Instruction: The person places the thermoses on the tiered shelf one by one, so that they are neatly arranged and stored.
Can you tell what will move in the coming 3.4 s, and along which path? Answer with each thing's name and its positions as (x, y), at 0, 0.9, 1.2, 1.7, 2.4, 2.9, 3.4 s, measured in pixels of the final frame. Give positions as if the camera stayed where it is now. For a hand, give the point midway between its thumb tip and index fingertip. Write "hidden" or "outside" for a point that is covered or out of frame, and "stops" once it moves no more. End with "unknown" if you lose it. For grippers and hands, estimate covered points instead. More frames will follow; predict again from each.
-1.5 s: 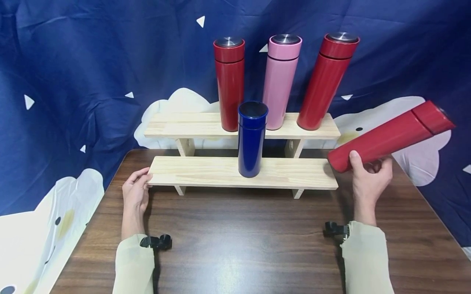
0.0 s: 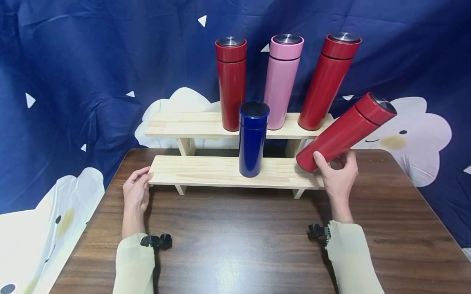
red thermos with silver lid: (345, 133) (315, 135) (309, 136) (302, 137) (297, 139) (298, 139) hidden
right hand: (331, 147) (310, 149) (306, 149) (301, 150) (298, 152) (298, 153) unknown

